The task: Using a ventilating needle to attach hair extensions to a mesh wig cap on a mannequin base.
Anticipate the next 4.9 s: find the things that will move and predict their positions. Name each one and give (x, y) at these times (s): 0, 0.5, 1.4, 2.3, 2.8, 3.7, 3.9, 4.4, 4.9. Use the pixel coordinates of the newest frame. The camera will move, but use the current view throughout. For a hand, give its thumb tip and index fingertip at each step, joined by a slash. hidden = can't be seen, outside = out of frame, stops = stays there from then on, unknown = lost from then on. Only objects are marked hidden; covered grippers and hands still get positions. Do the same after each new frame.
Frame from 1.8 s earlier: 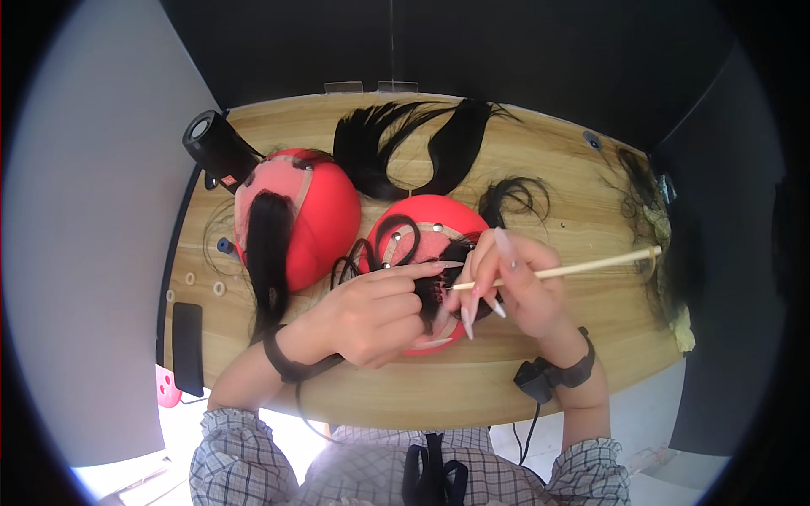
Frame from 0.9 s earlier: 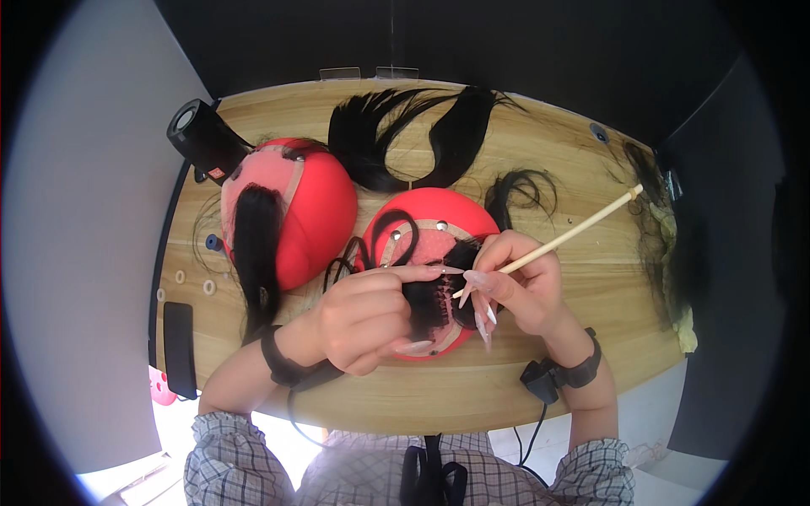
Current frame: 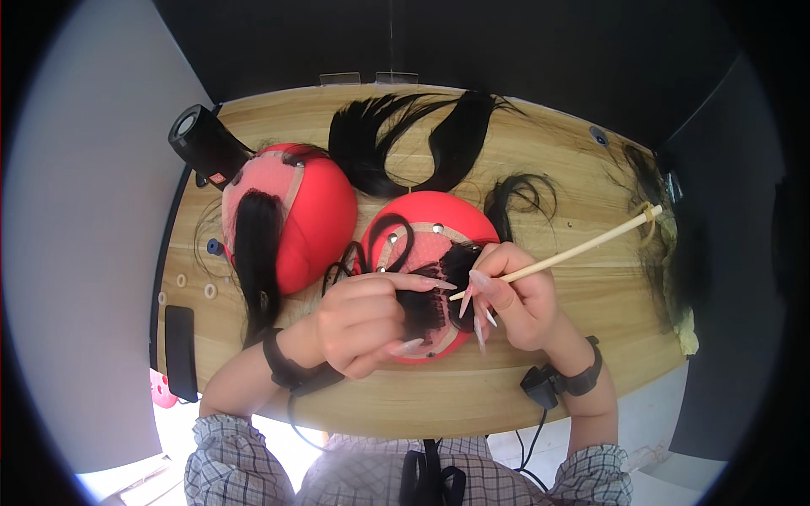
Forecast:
wooden ventilating needle: (557, 258) (555, 244) (508, 267) (559, 298) (560, 309) (559, 297) (564, 312) (556, 302) (565, 321)
red mannequin head with parted hairpiece: (429, 275) (429, 275) (424, 282) (432, 324) (432, 321) stops
thin lock of black hair: (359, 250) (358, 250) (359, 255) (381, 276) (376, 277) stops
left hand: (406, 338)/(391, 335) (401, 334)/(389, 331) (405, 324)/(392, 329) (401, 339)/(394, 347) (404, 344)/(399, 348) (397, 350)/(405, 347) (398, 350)/(405, 348) (397, 350)/(402, 350) (398, 339)/(388, 350)
right hand: (479, 278)/(472, 291) (475, 274)/(471, 286) (473, 211)/(445, 200) (469, 322)/(464, 336) (467, 330)/(467, 329) (466, 330)/(469, 332) (467, 338)/(473, 340) (469, 333)/(470, 335) (471, 339)/(476, 338)

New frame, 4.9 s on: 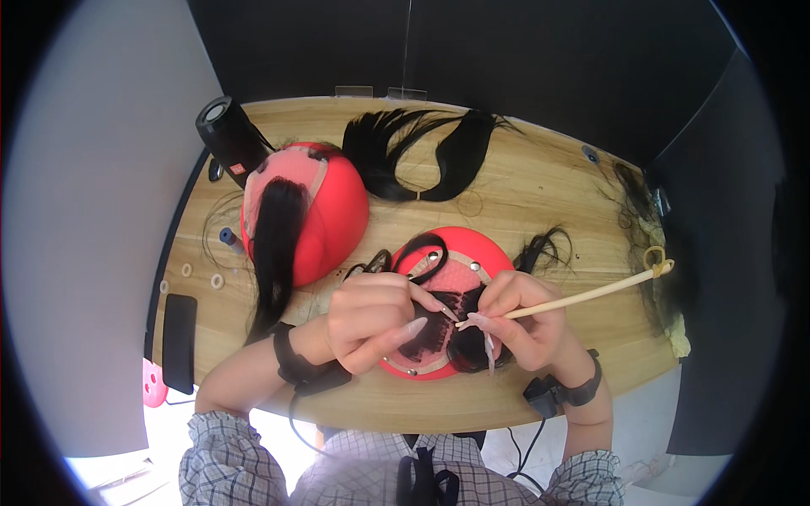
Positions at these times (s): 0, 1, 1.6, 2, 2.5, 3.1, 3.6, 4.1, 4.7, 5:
wooden ventilating needle: (566, 301) (562, 307) (560, 294) (549, 273) (546, 269) (543, 265) (541, 262) (539, 262) (548, 271) (553, 279)
thin lock of black hair: (391, 262) (393, 262) (395, 262) (398, 255) (347, 285) (336, 297) (325, 320) (351, 324) stops
left hand: (414, 320)/(402, 333) (405, 314)/(391, 332) (406, 314)/(392, 332) (412, 325)/(397, 331) (434, 345)/(415, 349) (418, 356)/(415, 355) (416, 377)/(440, 356) (447, 403)/(428, 399) (457, 404)/(436, 401) (458, 403)/(435, 399)
right hand: (480, 321)/(485, 320) (478, 322)/(483, 323) (479, 318)/(485, 321) (507, 280)/(475, 309) (499, 282)/(474, 307) (499, 277)/(476, 308) (498, 273)/(476, 304) (496, 274)/(475, 304) (488, 288)/(472, 308) (489, 296)/(475, 311)

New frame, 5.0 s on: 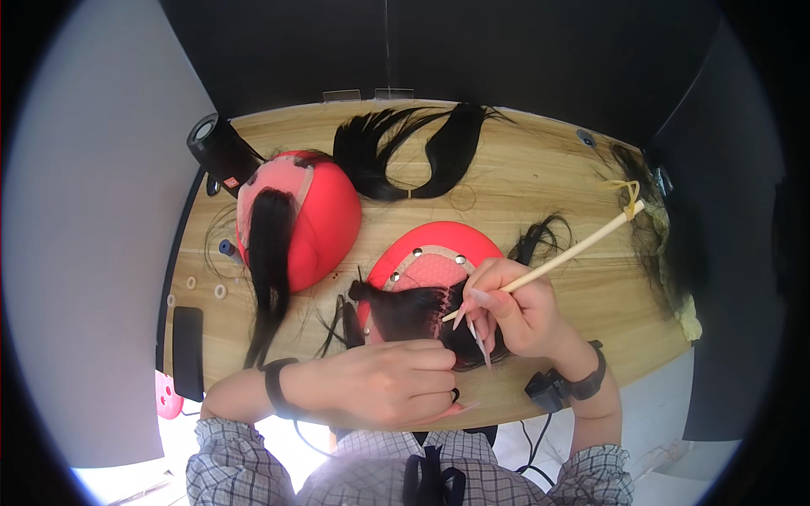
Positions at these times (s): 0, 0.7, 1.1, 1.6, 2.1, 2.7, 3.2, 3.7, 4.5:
wooden ventilating needle: (544, 268) (540, 268) (538, 266) (534, 257) (534, 256) (530, 255) (525, 243) (526, 254) (530, 262)
thin lock of black hair: (348, 326) (346, 323) (346, 323) (346, 324) (350, 336) (347, 337) (344, 328) (332, 320) (333, 327)
left hand: (455, 399)/(431, 396) (452, 399)/(439, 391) (452, 399)/(441, 390) (454, 398)/(432, 395) (455, 426)/(424, 418) (450, 417)/(413, 415) (443, 407)/(411, 404) (438, 391)/(411, 390) (442, 410)/(410, 408)
right hand: (478, 289)/(465, 305) (482, 288)/(466, 305) (482, 284)/(465, 303) (490, 273)/(471, 295) (491, 269)/(471, 291) (496, 263)/(474, 293) (494, 246)/(473, 279) (484, 263)/(464, 291) (498, 260)/(470, 297)

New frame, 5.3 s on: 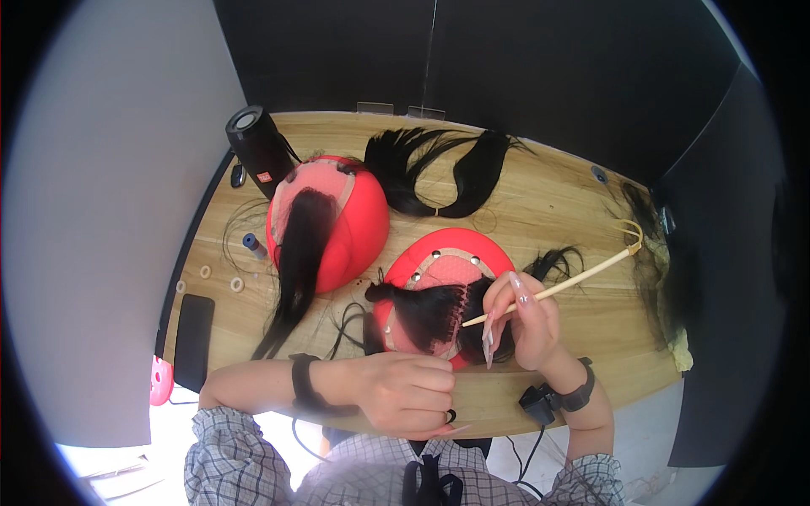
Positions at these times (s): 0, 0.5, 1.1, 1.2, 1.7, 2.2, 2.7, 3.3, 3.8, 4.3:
wooden ventilating needle: (553, 291) (546, 273) (542, 263) (542, 265) (547, 273) (551, 277) (571, 280) (584, 273) (563, 250) (599, 227)
left hand: (456, 422)/(420, 414) (455, 410)/(422, 408) (456, 411)/(422, 409) (453, 412)/(420, 409) (453, 410)/(422, 408) (450, 393)/(424, 397) (444, 357)/(430, 361) stops
right hand: (526, 282)/(495, 316) (521, 277)/(493, 305) (512, 283)/(493, 299) (511, 285)/(493, 300) (505, 283)/(505, 298) (525, 266)/(515, 285) (548, 270)/(531, 280) (580, 257)/(550, 267) (575, 236)/(516, 251) (623, 215)/(566, 226)

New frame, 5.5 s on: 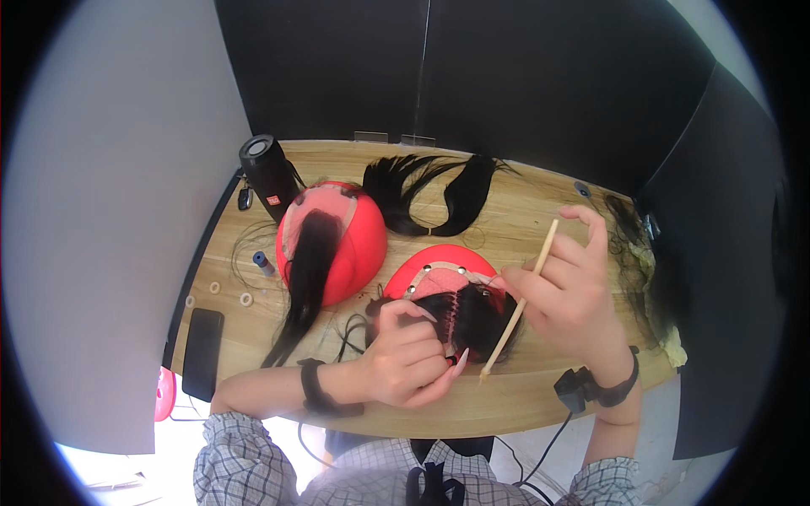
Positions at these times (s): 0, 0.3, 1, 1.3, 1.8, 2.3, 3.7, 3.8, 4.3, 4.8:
wooden ventilating needle: (524, 299) (531, 313) (543, 304) (523, 349) (498, 357) (496, 348) (612, 227) (638, 221) (536, 344) (510, 319)
right hand: (509, 280)/(514, 278) (491, 275)/(492, 271) (488, 275)/(488, 283) (481, 327)/(477, 310) (482, 329)/(471, 316) (480, 320)/(478, 310) (617, 226)/(621, 229) (635, 216)/(634, 230) (491, 337)/(476, 317) (481, 321)/(478, 301)

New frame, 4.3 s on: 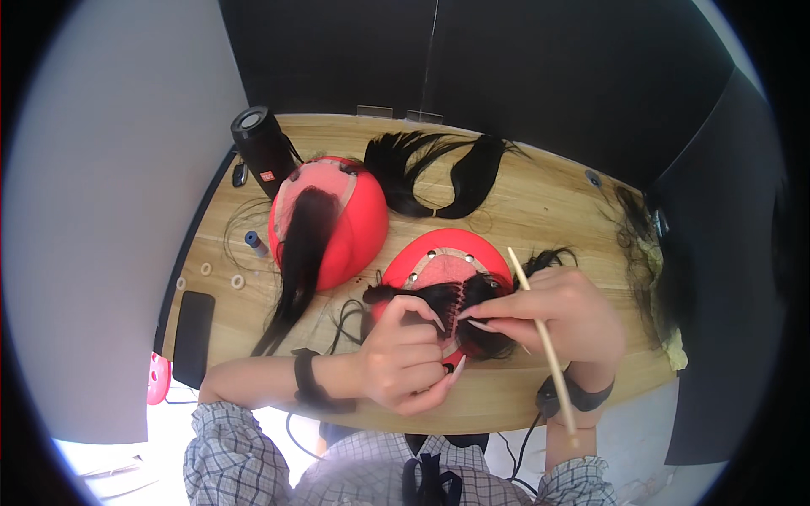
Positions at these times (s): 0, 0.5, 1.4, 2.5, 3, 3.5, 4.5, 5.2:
wooden ventilating needle: (547, 344) (520, 315) (485, 311) (513, 307) (606, 280) (658, 304) (514, 328) (490, 324)
right hand: (499, 334)/(484, 312) (489, 315)/(487, 294) (458, 320)/(463, 279) (469, 298)/(488, 291) (571, 220)/(577, 239) (631, 250)/(624, 246) (485, 318)/(487, 300) (461, 312)/(476, 305)

